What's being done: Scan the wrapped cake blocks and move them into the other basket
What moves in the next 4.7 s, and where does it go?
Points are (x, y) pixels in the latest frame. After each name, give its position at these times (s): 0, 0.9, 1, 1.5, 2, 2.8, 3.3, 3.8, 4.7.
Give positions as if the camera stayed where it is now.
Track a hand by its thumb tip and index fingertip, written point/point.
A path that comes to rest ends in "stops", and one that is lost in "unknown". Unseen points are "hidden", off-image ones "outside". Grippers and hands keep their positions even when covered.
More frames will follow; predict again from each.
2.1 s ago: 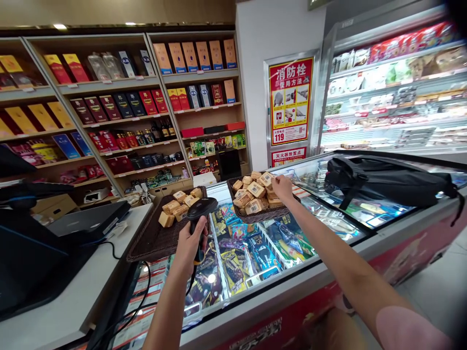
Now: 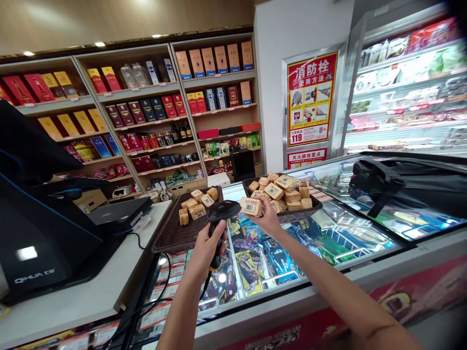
black handheld barcode scanner: (223, 213) (222, 217) (219, 218) (204, 219) (164, 231) (182, 220) (231, 219) (238, 221) (235, 223)
wrapped cake block: (251, 206) (252, 208) (253, 197) (252, 191) stops
wrapped cake block: (197, 211) (197, 211) (197, 211) (197, 211) (197, 211) (211, 208) (254, 202) (259, 207) (288, 199)
left hand: (226, 220)/(223, 234) (224, 224)/(224, 234) (221, 225)/(222, 234) (206, 224)/(208, 234) (168, 230)/(176, 239) (185, 226)/(190, 233) (234, 231)/(231, 246) (242, 232)/(237, 245) (238, 232)/(235, 245)
right hand: (247, 214)/(253, 200) (250, 214)/(255, 201) (251, 204)/(257, 191) (249, 196)/(253, 189) (206, 212)/(205, 205) (214, 208)/(219, 208) (259, 202)/(261, 202) (263, 206)/(266, 209) (289, 205)/(295, 199)

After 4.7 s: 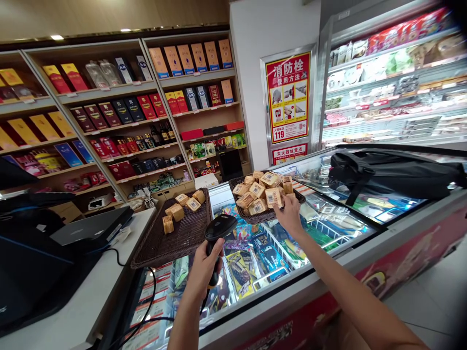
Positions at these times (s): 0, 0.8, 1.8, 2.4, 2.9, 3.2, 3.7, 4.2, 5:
black handheld barcode scanner: (220, 228) (140, 238) (156, 232) (187, 231) (196, 239) (201, 237) (202, 234) (196, 226) (172, 222)
wrapped cake block: (168, 225) (168, 225) (195, 210) (227, 213) (233, 220) (233, 223) (234, 224) (230, 209) (233, 195)
left hand: (223, 238)/(221, 251) (146, 239)/(151, 249) (159, 235)/(168, 242) (188, 243)/(191, 253) (197, 250)/(194, 266) (203, 250)/(199, 265) (203, 245)/(203, 256) (198, 235)/(199, 243) (175, 225)/(180, 235)
right hand: (275, 203)/(280, 196) (181, 229)/(183, 222) (200, 219)/(201, 205) (229, 227)/(228, 202) (243, 231)/(230, 208) (242, 234)/(232, 211) (241, 235)/(231, 212) (233, 224)/(230, 201) (226, 189)/(226, 185)

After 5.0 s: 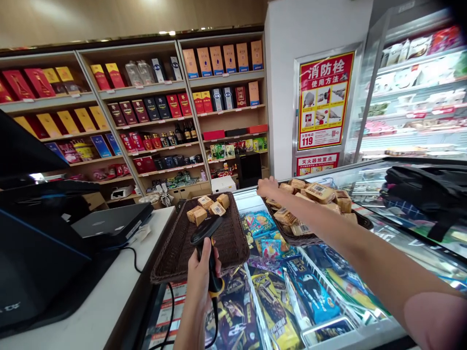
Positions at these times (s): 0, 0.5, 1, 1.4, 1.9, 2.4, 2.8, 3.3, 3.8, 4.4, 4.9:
black handheld barcode scanner: (207, 231) (206, 231) (208, 234) (199, 234) (186, 236) (195, 235) (224, 233) (239, 240) (200, 231) (180, 236) (179, 240)
wrapped cake block: (217, 208) (217, 208) (217, 208) (217, 208) (215, 209) (224, 209) (266, 222) (267, 224) (273, 189) (275, 186) (275, 186)
wrapped cake block: (200, 215) (200, 215) (200, 215) (200, 215) (200, 215) (200, 215) (200, 215) (200, 215) (200, 215) (200, 215) (219, 215)
left hand: (211, 237)/(214, 249) (210, 237)/(214, 246) (213, 239)/(216, 247) (205, 239)/(209, 248) (192, 241)/(198, 251) (201, 240)/(206, 249) (225, 245)/(230, 247) (240, 253)/(240, 261) (204, 240)/(210, 244) (185, 242)/(193, 248) (181, 244)/(193, 249)
right hand: (259, 195)/(258, 190) (258, 229)/(248, 219) (258, 227)/(249, 217) (275, 235)/(263, 227) (215, 219)/(219, 206) (226, 218)/(225, 204) (274, 234)/(273, 218) (276, 235)/(274, 219) (274, 194)/(278, 187) (229, 204)/(230, 199) unknown

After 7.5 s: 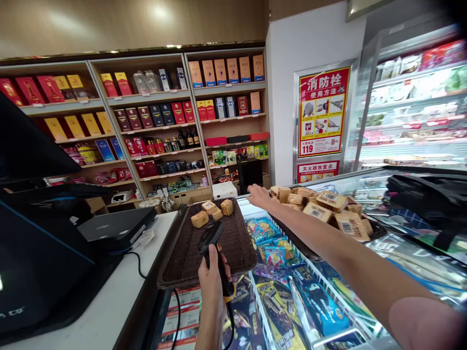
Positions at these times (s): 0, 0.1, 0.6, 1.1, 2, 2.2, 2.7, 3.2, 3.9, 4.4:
black handheld barcode scanner: (211, 238) (209, 238) (216, 238) (225, 235) (253, 243) (247, 241) (233, 236) (204, 240) (202, 242) (239, 237)
wrapped cake block: (227, 207) (227, 207) (228, 206) (273, 224) (280, 228) (292, 206) (300, 192) hidden hidden hidden
wrapped cake block: (209, 206) (209, 206) (209, 206) (209, 206) (209, 206) (209, 206) (209, 206) (209, 206) (215, 212) (273, 228)
left hand: (214, 244)/(221, 252) (213, 244)/(221, 252) (217, 246)/(226, 255) (229, 245)/(234, 250) (254, 258)/(255, 262) (250, 255)/(249, 260) (235, 248)/(239, 253) (206, 247)/(216, 253) (203, 248)/(215, 255) (244, 252)/(245, 259)
right hand: (248, 196)/(248, 193) (236, 203)/(236, 198) (227, 215)/(226, 207) (277, 235)/(278, 219) (282, 239)/(285, 223) (292, 215)/(299, 202) (304, 195)/(307, 190) (235, 197)/(236, 195) (216, 220)/(221, 209) (279, 239)/(276, 221)

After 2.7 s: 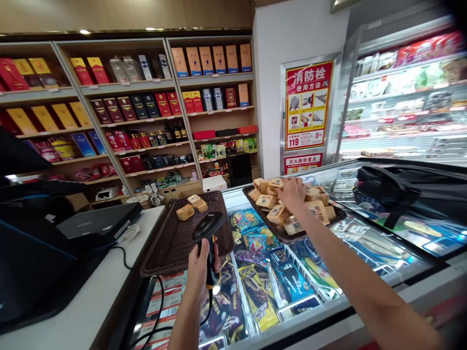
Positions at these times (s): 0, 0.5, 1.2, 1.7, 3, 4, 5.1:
black handheld barcode scanner: (208, 227) (182, 232) (180, 234) (212, 228) (199, 226) (163, 235) (245, 259)
wrapped cake block: (195, 200) (195, 200) (200, 206) (249, 219) (289, 188) hidden hidden
wrapped cake block: (202, 206) (202, 206) (202, 206) (202, 206) (202, 206) (199, 210) (279, 231)
left hand: (208, 237)/(215, 242) (182, 238)/(194, 244) (180, 240)/(193, 245) (215, 241)/(219, 247) (201, 234)/(203, 243) (160, 240)/(171, 248) (247, 278)/(239, 295)
right hand: (280, 188)/(282, 183) (217, 191)/(218, 189) (200, 214)/(206, 204) (253, 228)/(251, 212) (284, 184)/(287, 179) (196, 207)/(201, 209) (290, 225)/(285, 229)

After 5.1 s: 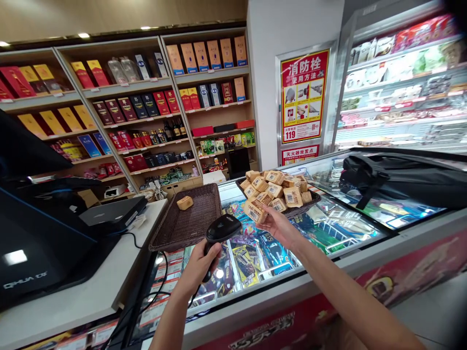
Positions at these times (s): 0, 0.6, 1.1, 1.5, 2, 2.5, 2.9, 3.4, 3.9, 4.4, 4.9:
black handheld barcode scanner: (223, 229) (211, 222) (208, 217) (167, 217) (155, 221) (156, 221) (196, 214) (232, 227) (229, 229) (218, 232) (202, 224)
wrapped cake block: (255, 211) (288, 166) hidden hidden hidden hidden hidden hidden hidden hidden hidden
wrapped cake block: (185, 202) (185, 202) (185, 202) (185, 202) (180, 205) (200, 209) (231, 209) (256, 212) (264, 204) (272, 187) (272, 189)
left hand: (222, 241)/(218, 254) (212, 231)/(210, 247) (208, 225)/(209, 235) (170, 220)/(174, 229) (155, 225)/(167, 233) (155, 223)/(167, 229) (197, 222)/(201, 228) (233, 239)/(230, 253) (230, 242)/(228, 257) (219, 241)/(218, 254) (203, 231)/(205, 243)
right hand: (263, 206)/(260, 210) (287, 165)/(292, 165) (282, 164)/(285, 164) (228, 181)/(229, 178) (177, 213)/(179, 204) (197, 213)/(198, 201) (227, 220)/(229, 201) (257, 223)/(255, 204) (264, 212)/(265, 195) (271, 194)/(277, 180) (245, 211)/(245, 204)

